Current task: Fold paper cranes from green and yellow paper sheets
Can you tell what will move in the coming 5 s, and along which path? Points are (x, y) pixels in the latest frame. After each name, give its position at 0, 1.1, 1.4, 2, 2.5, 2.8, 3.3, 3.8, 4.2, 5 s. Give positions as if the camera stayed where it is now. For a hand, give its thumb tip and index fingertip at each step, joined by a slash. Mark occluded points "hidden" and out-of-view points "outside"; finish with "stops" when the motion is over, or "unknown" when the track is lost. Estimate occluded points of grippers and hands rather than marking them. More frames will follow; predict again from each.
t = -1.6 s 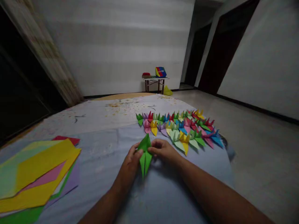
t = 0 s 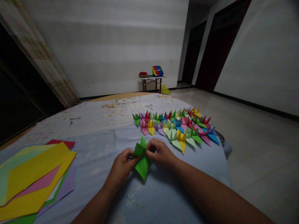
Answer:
green folded origami paper: (142, 159) (138, 150) (138, 150) (137, 152) (137, 153) (140, 151) (140, 157) (142, 160) (140, 162) (142, 158)
left hand: (141, 157)/(139, 158) (137, 154)/(131, 149) (135, 153)/(131, 149) (132, 150)/(129, 149) (133, 149)/(128, 150) (139, 154)/(137, 152) (139, 152)/(134, 149) (141, 158)/(137, 150) (138, 160)/(133, 153) (140, 163)/(143, 158)
right hand: (147, 153)/(148, 152) (147, 154)/(144, 154) (146, 155)/(144, 154) (144, 157)/(142, 157) (143, 158)/(142, 159) (142, 154)/(146, 151) (144, 155)/(147, 151) (143, 157)/(145, 154) (142, 159)/(144, 156) (143, 154)/(143, 150)

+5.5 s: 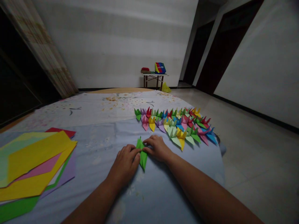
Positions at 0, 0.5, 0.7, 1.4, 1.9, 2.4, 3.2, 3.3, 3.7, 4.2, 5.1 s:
left hand: (140, 154)/(144, 152) (143, 159)/(143, 151) (144, 160)/(143, 152) (143, 161)/(142, 150) stops
right hand: (143, 150)/(143, 144) (145, 158)/(142, 145) (145, 158)/(142, 145) (145, 158)/(142, 145) (141, 140)/(139, 139) (141, 139)/(140, 140) (138, 142)/(140, 142) (138, 143)/(140, 142) (140, 133)/(141, 134) (137, 141)/(140, 139) (143, 144)/(142, 145)

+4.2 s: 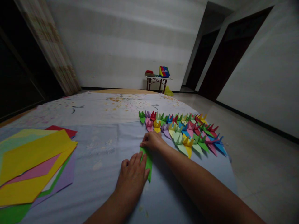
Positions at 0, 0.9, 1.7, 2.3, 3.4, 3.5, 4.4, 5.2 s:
right hand: (140, 145)/(144, 143) (148, 149)/(146, 150) (147, 151)/(146, 149) (146, 152)/(143, 146) (145, 147)/(141, 143) (145, 144)/(142, 140) (146, 154)/(141, 149) (147, 156)/(142, 150)

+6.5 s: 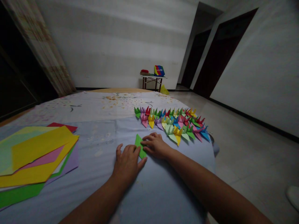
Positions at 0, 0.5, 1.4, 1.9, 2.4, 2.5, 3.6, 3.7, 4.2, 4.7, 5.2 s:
left hand: (145, 156)/(142, 151) (143, 160)/(145, 152) (150, 172)/(146, 160) (146, 165)/(142, 154) (146, 165)/(142, 153) (148, 169)/(143, 155) (152, 178)/(147, 161) (152, 178)/(147, 162) (138, 150)/(138, 147) (137, 152)/(138, 148) (143, 159)/(142, 151)
right hand: (143, 149)/(140, 143) (144, 148)/(141, 145) (144, 152)/(138, 143) (141, 150)/(135, 144) (148, 151)/(141, 146) (148, 151)/(141, 146) (144, 141)/(140, 135) (143, 142)/(140, 137) (148, 136)/(146, 132) (144, 140)/(147, 143) (145, 145)/(145, 137)

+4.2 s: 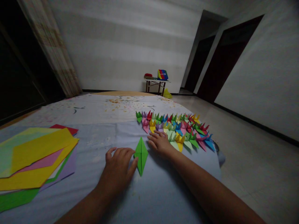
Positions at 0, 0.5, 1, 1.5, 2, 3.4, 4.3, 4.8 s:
green folded origami paper: (141, 156) (142, 157) (142, 158) (141, 159) (138, 152) (136, 152) stops
left hand: (137, 159)/(138, 155) (136, 160)/(138, 155) (142, 168)/(142, 158) (140, 168)/(140, 158) (129, 161)/(134, 153) (128, 158)/(133, 150) (133, 160)/(136, 159) (135, 158)/(136, 159)
right hand: (149, 142)/(147, 138) (144, 147)/(147, 150) (145, 153)/(146, 143) (147, 158)/(144, 148) (149, 146)/(146, 141) (145, 155)/(140, 149) (138, 159)/(137, 157) (138, 158)/(137, 157)

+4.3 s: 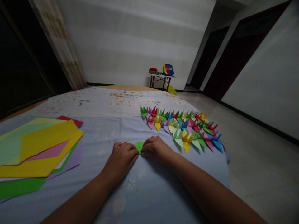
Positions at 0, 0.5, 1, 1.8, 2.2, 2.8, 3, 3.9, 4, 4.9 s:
left hand: (138, 155)/(140, 155) (139, 154)/(140, 155) (139, 154)/(140, 154) (138, 152)/(138, 154) (136, 154)/(140, 151) (138, 158)/(141, 156) (138, 160)/(141, 155) (142, 163)/(143, 152) (142, 163)/(142, 153) (134, 150)/(135, 146)
right hand: (142, 155)/(141, 152) (142, 154)/(142, 152) (142, 153)/(142, 153) (143, 151)/(143, 151) (143, 149)/(145, 150) (144, 148)/(148, 147) (145, 149)/(147, 148) (143, 149)/(147, 148) (143, 149)/(146, 148) (146, 149)/(148, 147)

